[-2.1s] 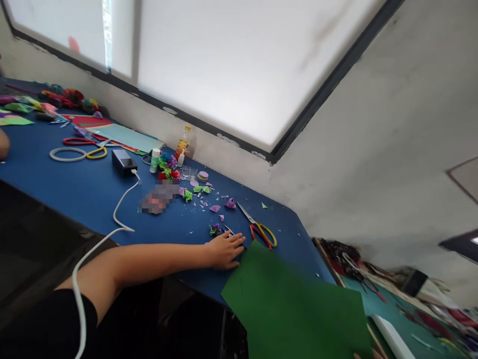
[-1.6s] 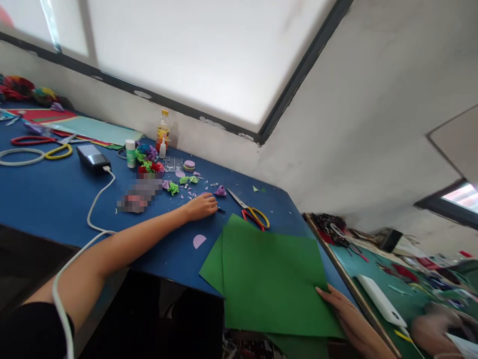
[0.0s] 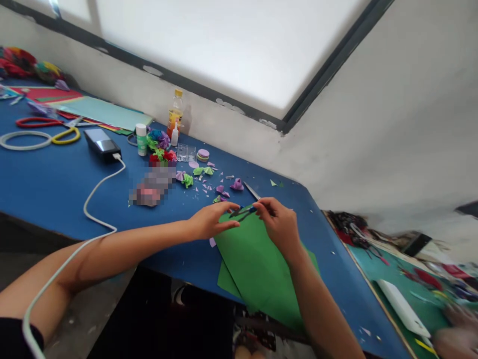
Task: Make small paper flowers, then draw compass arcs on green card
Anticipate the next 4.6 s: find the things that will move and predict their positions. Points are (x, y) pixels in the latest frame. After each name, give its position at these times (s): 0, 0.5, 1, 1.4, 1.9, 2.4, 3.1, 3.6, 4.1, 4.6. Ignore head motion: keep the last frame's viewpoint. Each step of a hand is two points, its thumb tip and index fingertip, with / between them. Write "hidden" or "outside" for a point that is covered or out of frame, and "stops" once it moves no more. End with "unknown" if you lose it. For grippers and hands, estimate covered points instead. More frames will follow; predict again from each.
blue and metal drawing compass: (245, 211) (248, 228) (252, 229) (248, 215) (240, 218) (239, 216) (238, 216) (238, 216) (233, 220) (226, 210)
left hand: (237, 223)/(239, 211) (237, 237)/(233, 234) (238, 238)/(233, 235) (232, 218)/(229, 212) (226, 220)/(225, 215) (227, 218)/(226, 214) (227, 217)/(227, 214) (228, 217)/(228, 214) (216, 190)/(220, 199) (216, 190)/(219, 198)
right hand: (256, 202)/(256, 205) (249, 213)/(246, 220) (250, 212)/(247, 219) (254, 211)/(248, 207) (245, 214)/(239, 209) (244, 212)/(239, 206) (243, 213)/(238, 210) (244, 213)/(239, 211) (244, 210)/(235, 213) (233, 200)/(228, 203)

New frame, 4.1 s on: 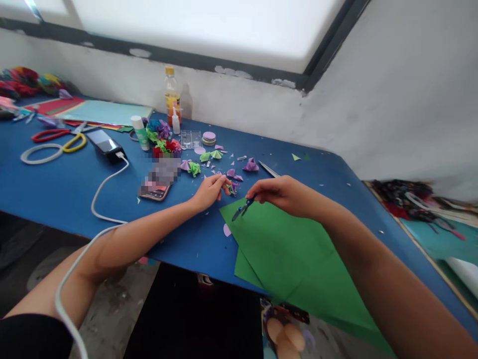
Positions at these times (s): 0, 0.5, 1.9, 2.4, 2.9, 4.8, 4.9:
green card sheet: (280, 244) (280, 244) (280, 244) (280, 244) (279, 234) (264, 245) (265, 243)
blue and metal drawing compass: (242, 209) (236, 199) (244, 219) (250, 202) (282, 193) (272, 174) (271, 174)
left hand: (225, 176)/(230, 185) (225, 176)/(229, 185) (227, 180)/(229, 186) (229, 184)/(232, 192) (231, 232)/(239, 198) outside outside
right hand: (258, 195)/(248, 199) (244, 185)/(239, 188) (261, 214)/(267, 224) (269, 196)/(264, 203) (312, 184)/(294, 185) (285, 175)/(280, 179) (284, 175)/(279, 179)

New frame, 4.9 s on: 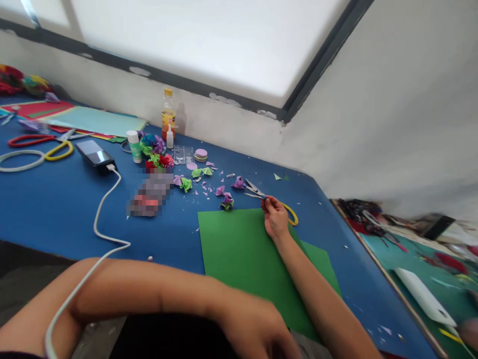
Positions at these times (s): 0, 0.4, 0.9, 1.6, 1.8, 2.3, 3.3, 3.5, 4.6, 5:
blue and metal drawing compass: (256, 193) (253, 210) (245, 215) (239, 217) (238, 216) (236, 218) (236, 217) (236, 217) (241, 209) (242, 207)
left hand: outside (218, 212)/(216, 196) (217, 214)/(216, 196) unknown
right hand: (267, 196)/(263, 198) (270, 202)/(259, 200) (263, 210)/(252, 211) (256, 209)/(244, 210) (254, 209)/(243, 208) (250, 211)/(240, 210) (250, 210)/(242, 208) (250, 210)/(240, 208) (253, 205)/(245, 200) (253, 203)/(245, 198)

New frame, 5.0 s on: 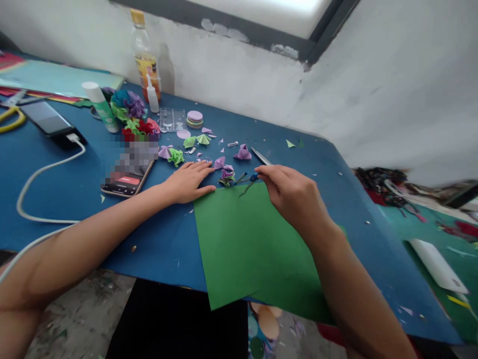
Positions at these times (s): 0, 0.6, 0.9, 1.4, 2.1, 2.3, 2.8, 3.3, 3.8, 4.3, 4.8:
blue and metal drawing compass: (247, 181) (247, 181) (245, 180) (243, 181) (239, 190) stops
right hand: (263, 175)/(253, 169) (261, 176)/(252, 169) (258, 174)/(248, 167) (253, 174)/(243, 167) (253, 181)/(244, 179) (253, 181)/(245, 179) (257, 179)/(247, 176) (257, 180)/(246, 176) (257, 180)/(246, 176) (256, 179)/(245, 176) (253, 182)/(243, 179)

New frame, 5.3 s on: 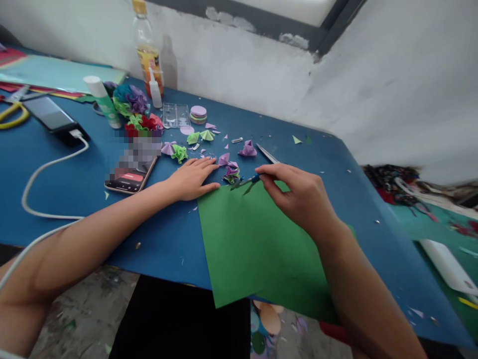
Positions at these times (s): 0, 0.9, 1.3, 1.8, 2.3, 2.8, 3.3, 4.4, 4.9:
blue and metal drawing compass: (247, 182) (248, 179) (245, 185) (252, 197) (255, 186) (248, 182) (253, 176) (253, 195) (263, 194)
right hand: (263, 176)/(253, 171) (257, 170)/(253, 160) (253, 175)/(249, 169) (268, 191)/(265, 195) (270, 175)/(256, 178) (263, 168)/(255, 172) (267, 162)/(258, 165) (266, 184)/(262, 187) (284, 177)/(273, 182)

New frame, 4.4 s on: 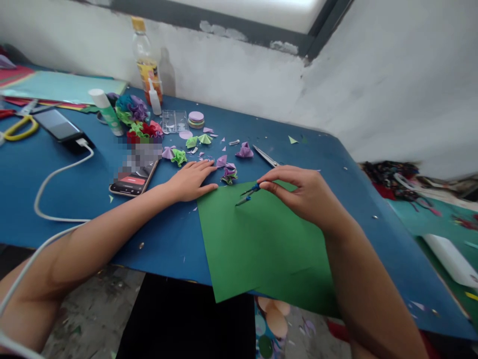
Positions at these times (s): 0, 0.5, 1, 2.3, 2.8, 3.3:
blue and metal drawing compass: (249, 193) (258, 193) (255, 188) (261, 190) stops
right hand: (260, 183)/(257, 186) (277, 176)/(267, 181) (275, 173)/(261, 180) (273, 176)/(271, 179) stops

